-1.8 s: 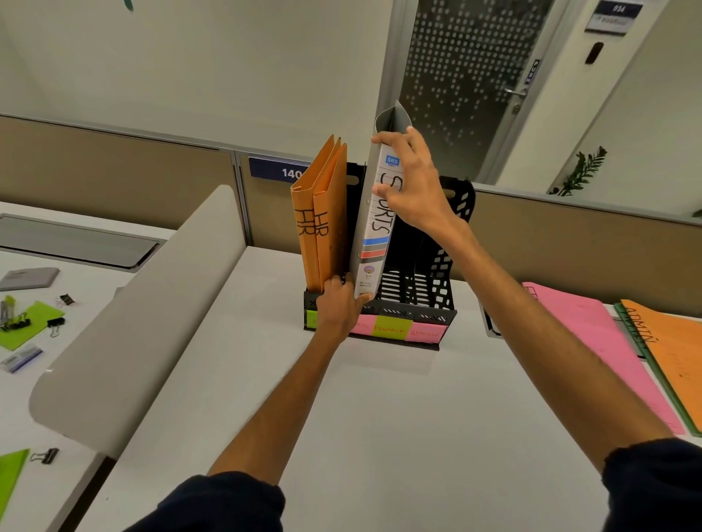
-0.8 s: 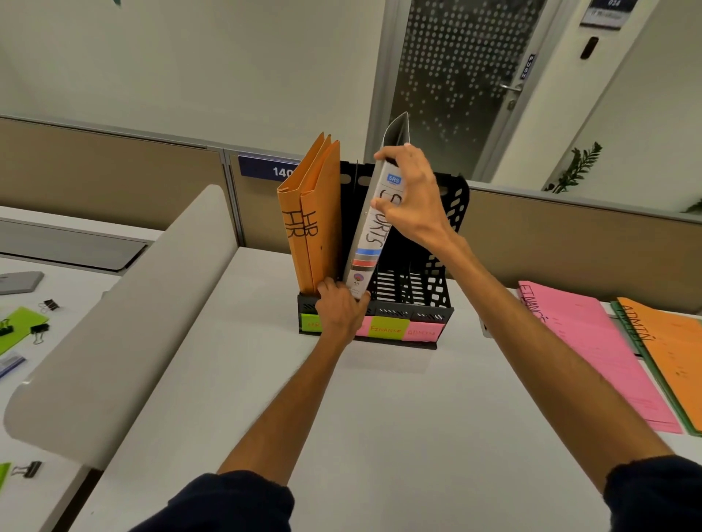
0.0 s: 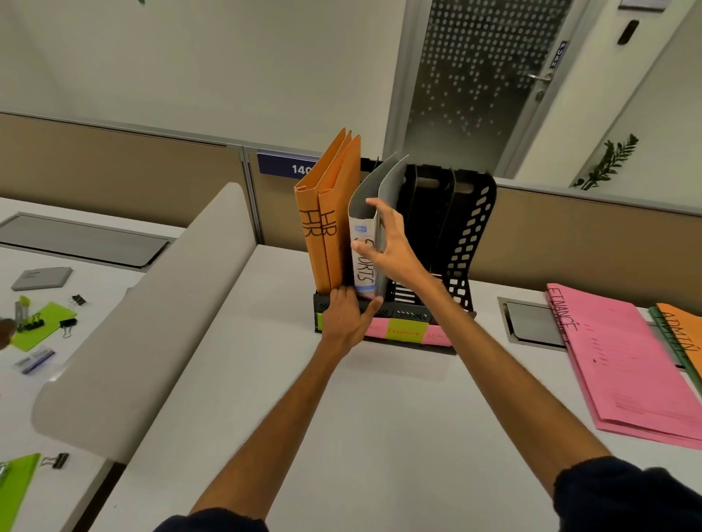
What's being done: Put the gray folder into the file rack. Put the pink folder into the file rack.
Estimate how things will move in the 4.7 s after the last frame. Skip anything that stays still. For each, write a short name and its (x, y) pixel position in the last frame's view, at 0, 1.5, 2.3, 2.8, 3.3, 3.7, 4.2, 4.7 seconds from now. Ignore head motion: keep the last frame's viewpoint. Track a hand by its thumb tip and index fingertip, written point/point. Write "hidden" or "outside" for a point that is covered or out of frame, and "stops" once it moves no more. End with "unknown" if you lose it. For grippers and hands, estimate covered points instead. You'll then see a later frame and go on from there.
gray SPORTS binder: (370, 228) (382, 235) stops
left hand: (376, 296)/(357, 289) (366, 294)/(354, 286) (379, 315)/(363, 287) (456, 361)/(446, 336) (590, 410)/(571, 386) (656, 416)/(628, 405) (645, 389)/(615, 378) (627, 395)/(588, 382)
right hand: (353, 238)/(369, 195) (372, 248)/(389, 209) (408, 273)/(428, 227) (530, 346)/(540, 326) (688, 415)/(697, 395) outside (693, 418)/outside outside

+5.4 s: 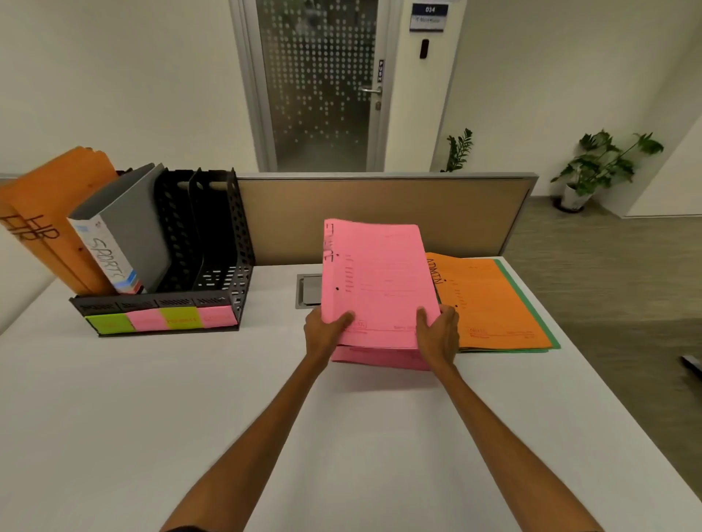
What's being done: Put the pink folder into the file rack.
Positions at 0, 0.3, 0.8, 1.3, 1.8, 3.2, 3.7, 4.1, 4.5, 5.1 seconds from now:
pink FINANCE folder: (377, 283) (342, 265) (258, 277) (183, 270) (164, 244) (146, 223) (155, 221) (157, 212) (172, 218) (169, 214)
left hand: (355, 313)/(340, 309) (320, 313)/(303, 305) (223, 343)/(212, 333) (147, 346)/(138, 340) (118, 314)/(151, 326) (141, 305)/(141, 302) (143, 297)/(150, 290) (154, 294)/(163, 288) (160, 297)/(170, 290) (156, 301)/(163, 291)
right hand: (421, 310)/(439, 310) (379, 301)/(410, 292) (192, 193)/(221, 159) (105, 202)/(118, 164) (33, 170)/(21, 127) (56, 162)/(47, 132) (77, 157)/(82, 100) (87, 148)/(88, 101) (91, 152)/(92, 112) (110, 164)/(104, 112)

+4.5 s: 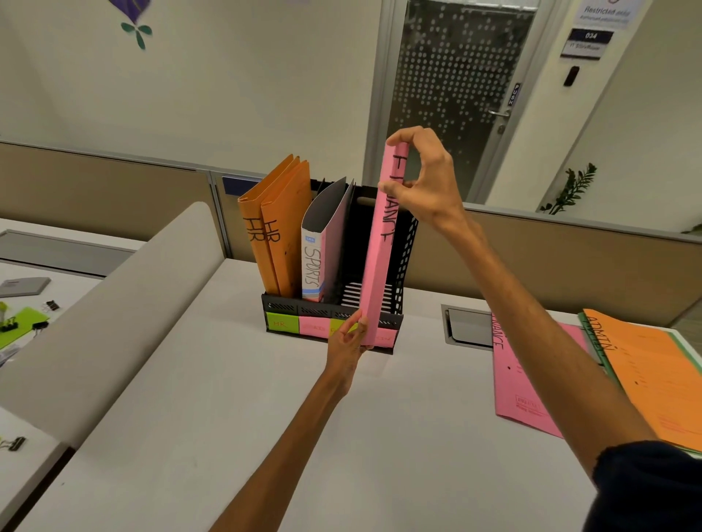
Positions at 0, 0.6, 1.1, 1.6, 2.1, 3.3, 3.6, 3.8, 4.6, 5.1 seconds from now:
pink FINANCE folder: (382, 241) (370, 234) (363, 228) (364, 226) (364, 222) (360, 217) (358, 217) (357, 218) (348, 239) (357, 240)
left hand: (367, 320)/(366, 310) (356, 320)/(353, 308) (346, 313)/(335, 295) (344, 306)/(337, 304) (345, 302)/(336, 307) (350, 296)/(331, 299) (340, 297)/(332, 303) (341, 295)/(332, 303) (347, 311)/(331, 294) (350, 320)/(337, 297)
right hand: (381, 181)/(393, 145) (370, 189)/(377, 139) (362, 189)/(369, 149) (359, 188)/(369, 138) (360, 188)/(371, 137) (357, 184)/(381, 148) (352, 183)/(377, 148) (345, 190)/(367, 152) (338, 246)/(347, 212) (365, 273)/(376, 221)

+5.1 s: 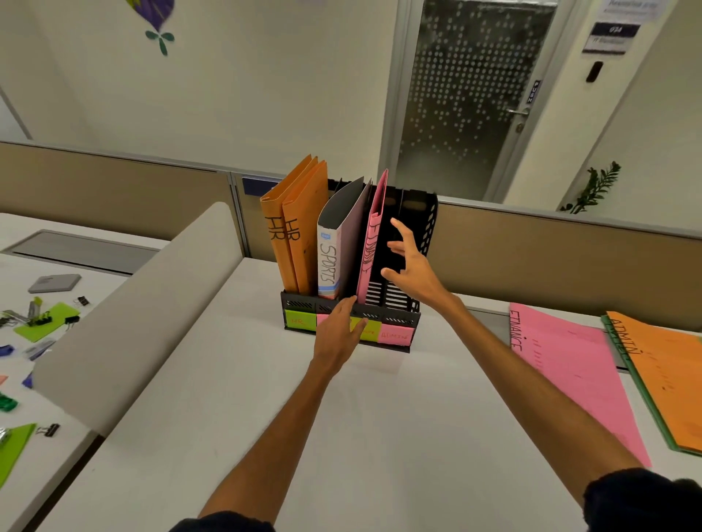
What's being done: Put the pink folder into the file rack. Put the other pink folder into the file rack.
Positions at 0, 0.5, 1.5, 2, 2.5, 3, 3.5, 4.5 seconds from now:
pink FINANCE folder: (575, 373) (575, 373) (587, 380) (579, 387) (593, 369) (606, 369) (545, 354) (463, 292)
left hand: (366, 318)/(353, 295) (424, 347)/(411, 322) (544, 398)/(516, 384) (552, 404)/(520, 392) (583, 405)/(558, 393) (579, 426)/(557, 413) (509, 420)/(496, 419) (426, 355)/(425, 359)
right hand: (382, 271)/(393, 220) (481, 317)/(496, 285) (632, 421)/(646, 409) (612, 425)/(643, 418) (609, 426)/(641, 419) (621, 304)/(662, 273) (546, 268)/(558, 251) (485, 221)/(475, 186)

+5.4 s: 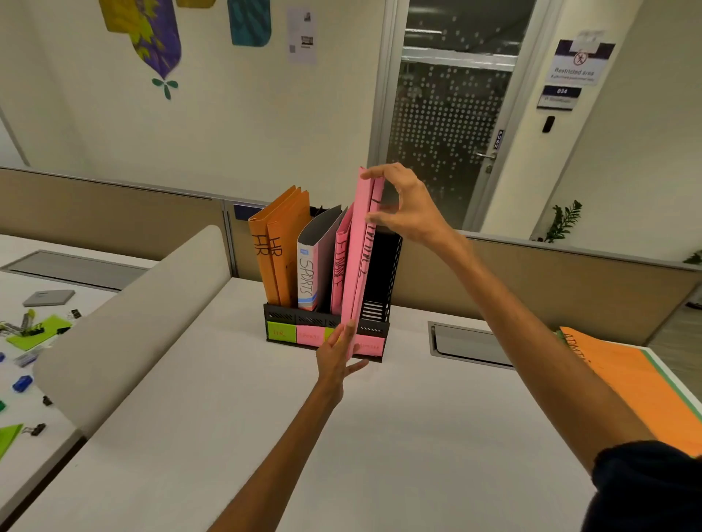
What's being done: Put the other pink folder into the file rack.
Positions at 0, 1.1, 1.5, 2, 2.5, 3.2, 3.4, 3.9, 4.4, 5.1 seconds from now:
pink FINANCE folder: (360, 261) (354, 252) (359, 245) (355, 244) (356, 238) (360, 236) (359, 236) (359, 232) (357, 232) (347, 245)
left hand: (356, 323)/(354, 325) (348, 320)/(337, 322) (349, 311)/(340, 309) (345, 314)/(334, 309) (347, 307)/(329, 312) (340, 311)/(334, 317) (337, 310)/(331, 316) (334, 310)/(328, 314) (337, 306)/(326, 309) (335, 304)/(326, 307)
right hand: (368, 218)/(364, 181) (355, 222)/(353, 188) (359, 218)/(354, 191) (350, 221)/(341, 183) (352, 219)/(345, 189) (359, 220)/(353, 192) (360, 217)/(356, 177) (358, 216)/(362, 166) (350, 218)/(357, 172) (329, 250)/(327, 209)

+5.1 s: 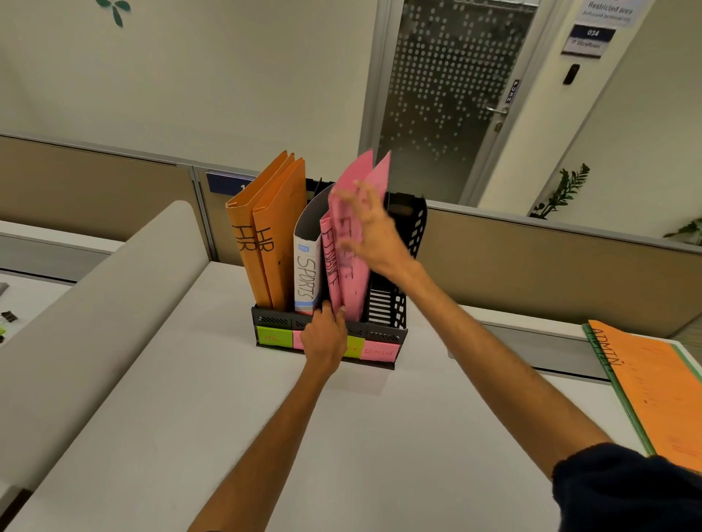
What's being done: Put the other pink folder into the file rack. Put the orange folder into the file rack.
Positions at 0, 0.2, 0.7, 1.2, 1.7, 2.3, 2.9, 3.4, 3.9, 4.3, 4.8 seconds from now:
pink FINANCE folder: (355, 233) (347, 244) (354, 247) stops
orange ADMIN folder: (654, 393) (654, 393) (654, 393) (654, 393) (654, 393) (654, 393) (655, 399) (668, 406) (666, 375) (641, 349) (608, 338)
left hand: (341, 308)/(330, 310) (342, 315)/(330, 312) (347, 337)/(332, 309) (404, 374)/(393, 351) (546, 435)/(525, 414) (651, 445)/(616, 420) (696, 459)/(652, 429) (687, 449)/(669, 425) (697, 464)/(667, 428) (658, 464)/(629, 429) (559, 436)/(577, 436)
right hand: (337, 245)/(335, 190) (331, 273)/(318, 214) (359, 288)/(367, 227) (455, 348)/(463, 317) (632, 426)/(631, 404) outside outside outside outside outside outside

